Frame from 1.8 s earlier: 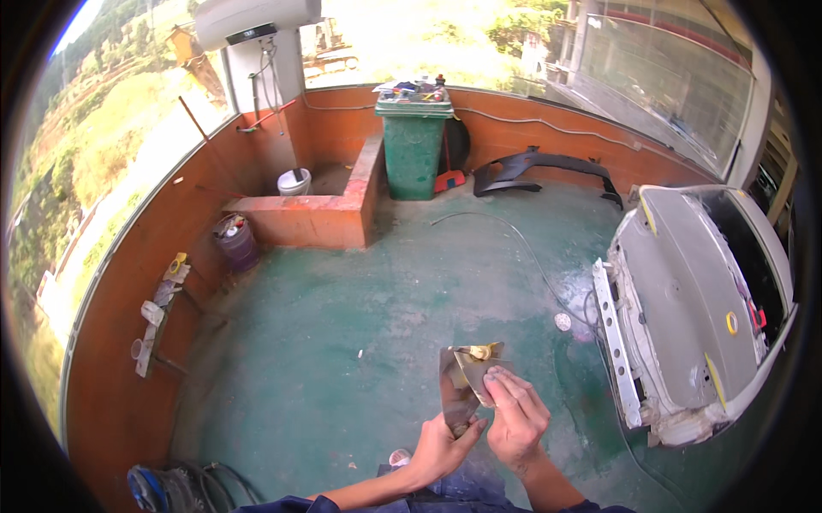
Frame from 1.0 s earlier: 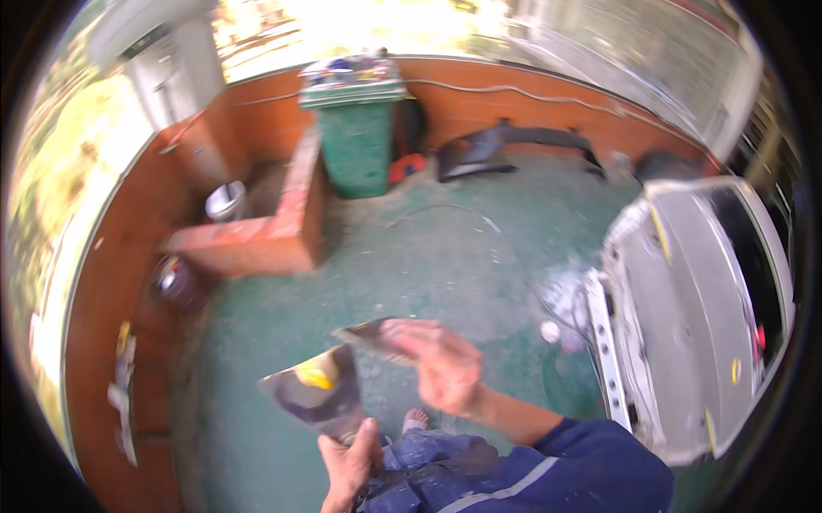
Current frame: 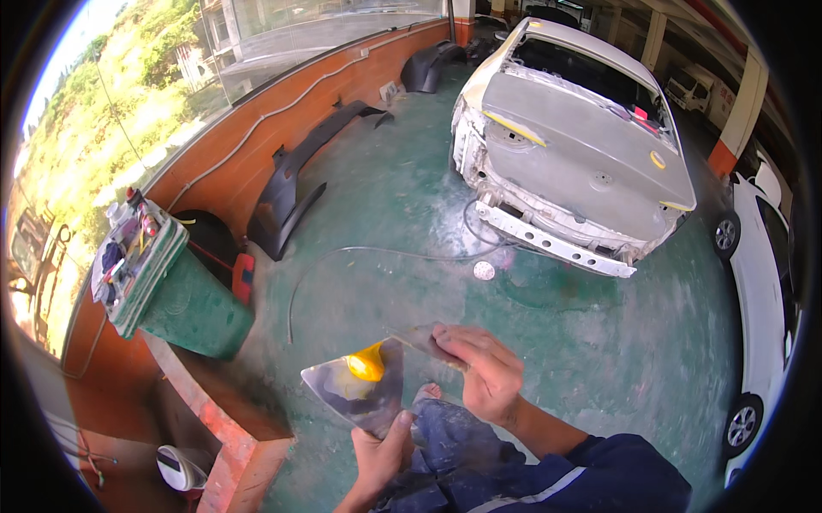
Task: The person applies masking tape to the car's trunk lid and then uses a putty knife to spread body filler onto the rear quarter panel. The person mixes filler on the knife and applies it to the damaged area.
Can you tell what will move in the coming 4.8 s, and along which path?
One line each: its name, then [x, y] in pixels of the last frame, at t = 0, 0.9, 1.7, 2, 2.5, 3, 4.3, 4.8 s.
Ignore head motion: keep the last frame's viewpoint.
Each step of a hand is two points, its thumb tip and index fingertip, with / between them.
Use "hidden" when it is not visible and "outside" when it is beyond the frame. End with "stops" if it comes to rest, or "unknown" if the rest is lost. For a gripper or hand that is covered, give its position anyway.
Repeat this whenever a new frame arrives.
triangular metal putty knife: [363, 387] [367, 205] [359, 147] [374, 139] [382, 143] [408, 153] [412, 128] [414, 157]
rectangular metal filler spreader: [426, 342] [424, 173] [380, 134] [375, 116] [398, 115] [434, 122] [443, 127] [433, 129]
left hand: [405, 414]/[409, 421] [384, 221]/[392, 238] [346, 153]/[350, 170] [373, 160]/[377, 158] [368, 149]/[371, 170] [404, 170]/[407, 175] [400, 141]/[404, 146] [405, 167]/[414, 166]
right hand: [446, 358]/[436, 343] [427, 183]/[421, 171] [382, 137]/[383, 135] [376, 129]/[375, 115] [397, 115]/[400, 114] [437, 136]/[439, 120] [450, 126]/[449, 129] [438, 128]/[438, 130]

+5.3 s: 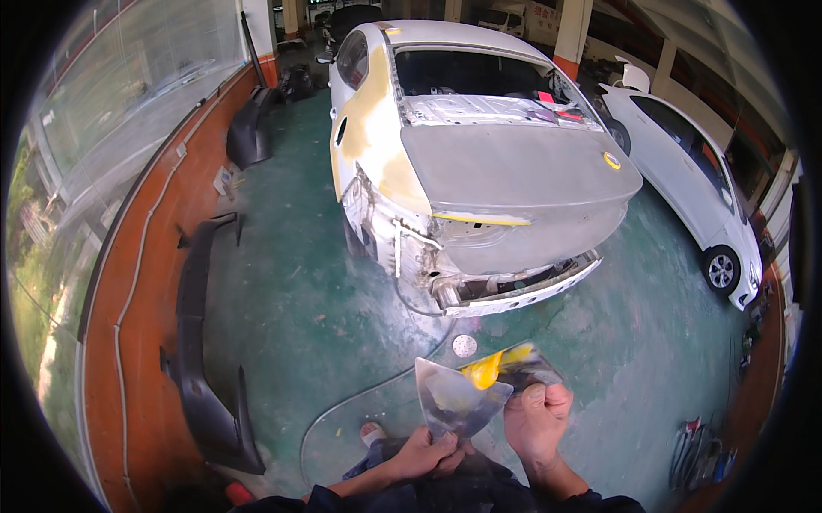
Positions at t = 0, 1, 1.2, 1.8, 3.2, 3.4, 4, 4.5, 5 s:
triangular metal putty knife: [456, 400] [451, 390] [440, 375] [449, 388] [447, 365] [453, 351] [461, 387] [453, 369] [480, 391]
rectangular metal filler spreader: [520, 369] [508, 365] [504, 343] [540, 340] [482, 352] [451, 393] [521, 361] [511, 402] [551, 362]
left hand: [453, 435]/[469, 450] [457, 427]/[468, 442] [456, 416]/[462, 425] [463, 428]/[469, 435] [474, 404]/[466, 403] [466, 408]/[453, 396] [477, 431]/[474, 442] [481, 411]/[475, 410] [500, 427]/[500, 439]
right hand: [530, 387]/[518, 377] [514, 372]/[501, 359] [512, 354]/[508, 339] [557, 367]/[541, 351] [513, 366]/[506, 349] [488, 399]/[474, 385] [528, 372]/[520, 359] [539, 399]/[534, 392] [556, 377]/[551, 362]

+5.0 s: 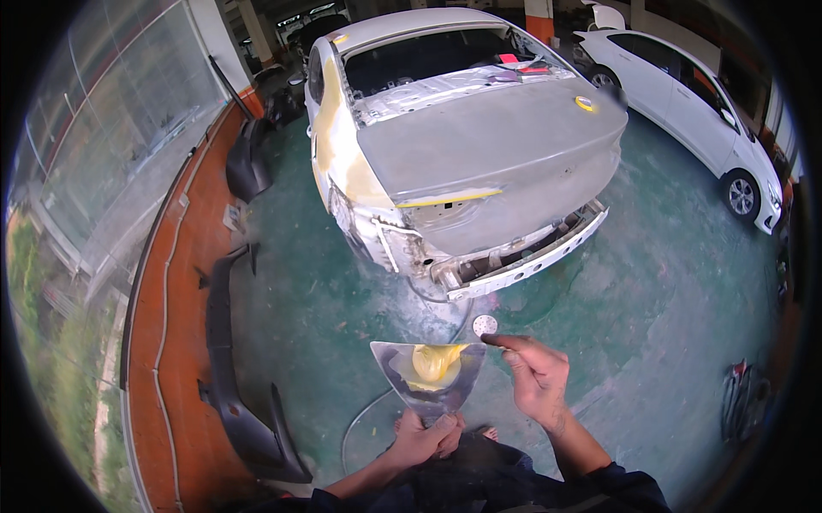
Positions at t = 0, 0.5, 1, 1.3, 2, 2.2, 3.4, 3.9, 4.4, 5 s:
triangular metal putty knife: [430, 376] [427, 360] [461, 373] [461, 363] [443, 378] [433, 366] [399, 349] [394, 361] [397, 359] [418, 360]
rectangular metal filler spreader: [495, 341] [495, 384] [528, 324] [474, 354] [504, 340] [440, 351] [445, 359] [452, 325] [487, 323] [460, 341]
left hand: [453, 414]/[461, 426] [469, 392]/[466, 397] [491, 412]/[491, 427] [495, 400]/[482, 392] [465, 419]/[468, 432] [469, 402]/[457, 397] [431, 392]/[427, 393] [426, 401]/[432, 414] [423, 400]/[426, 411] [446, 408]/[451, 405]
right hand: [503, 358]/[495, 342] [517, 391]/[515, 373] [540, 342]/[531, 325] [502, 375]/[489, 359] [515, 348]/[503, 337] [472, 370]/[454, 356] [478, 363]/[468, 349] [463, 342]/[452, 327] [491, 346]/[481, 329] [482, 338]/[471, 333]

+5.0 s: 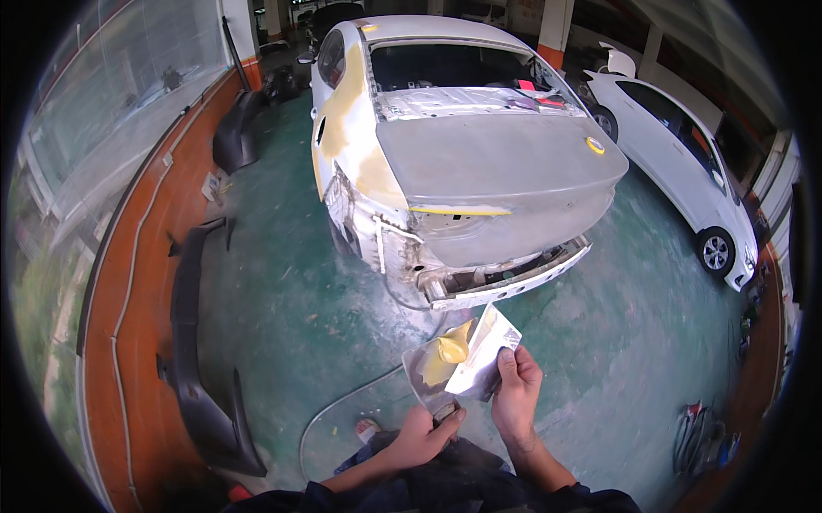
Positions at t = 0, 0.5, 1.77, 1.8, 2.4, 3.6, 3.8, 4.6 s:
triangular metal putty knife: [433, 368] [414, 378] [436, 374] [435, 374] [456, 390] [442, 380] [434, 368] [440, 370]
rectangular metal filler spreader: [483, 353] [538, 336] [491, 348] [507, 349] [519, 370] [498, 352] [471, 358] [507, 339]
left hand: [460, 417]/[463, 414] [437, 421]/[446, 426] [446, 420]/[459, 431] [444, 418]/[457, 429] [455, 436]/[469, 438] [441, 424]/[457, 429] [459, 409]/[457, 399] [455, 413]/[460, 420]
right hand: [505, 351]/[493, 346] [560, 349]/[550, 333] [508, 356]/[500, 354] [517, 347]/[508, 345] [532, 364]/[515, 361] [507, 358]/[501, 345] [495, 375]/[488, 361] [512, 358]/[505, 343]

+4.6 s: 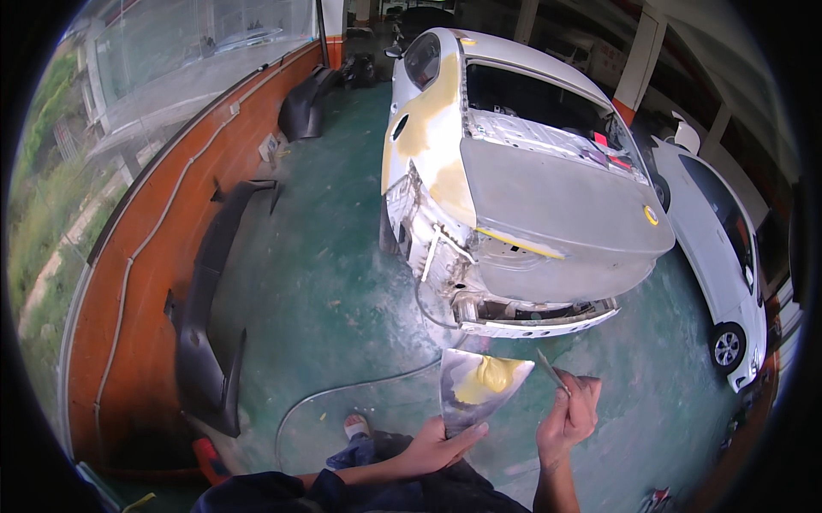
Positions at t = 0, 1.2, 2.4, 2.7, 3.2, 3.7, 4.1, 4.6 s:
triangular metal putty knife: [477, 387] [481, 358] [366, 318] [365, 336] [331, 249] [279, 215] [250, 210] [261, 192]
rectangular metal filler spreader: [552, 372] [475, 392] [387, 319] [394, 302] [390, 222] [317, 204] [281, 208] [287, 198]
left hand: [480, 431]/[479, 438] [479, 416]/[469, 399] [379, 363]/[376, 358] [358, 372]/[375, 391] [358, 265]/[357, 269] [307, 211]/[308, 219] [271, 208]/[268, 215] [278, 194]/[282, 197]
right hand: [551, 390]/[551, 375] [506, 400]/[499, 383] [402, 338]/[399, 322] [392, 304]/[388, 299] [409, 217]/[401, 223] [391, 216]/[392, 198] [392, 202]/[392, 185] [392, 159]/[392, 148]

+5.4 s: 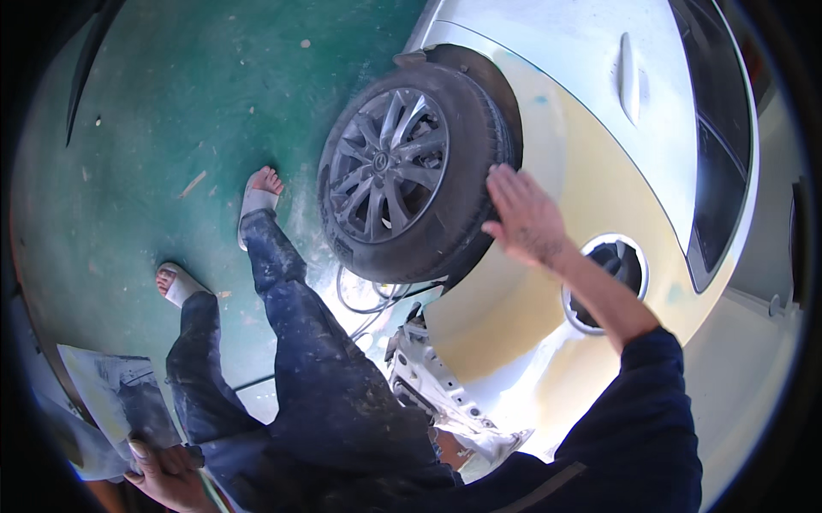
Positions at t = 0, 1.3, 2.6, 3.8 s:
rectangular metal filler spreader: [118, 398] [121, 447] [135, 474] outside
left hand: [124, 437]/[138, 441] [131, 488]/[135, 486] outside outside
right hand: [487, 223]/[495, 175] [427, 364]/[415, 332] [497, 306]/[506, 266] [311, 453]/[314, 428]

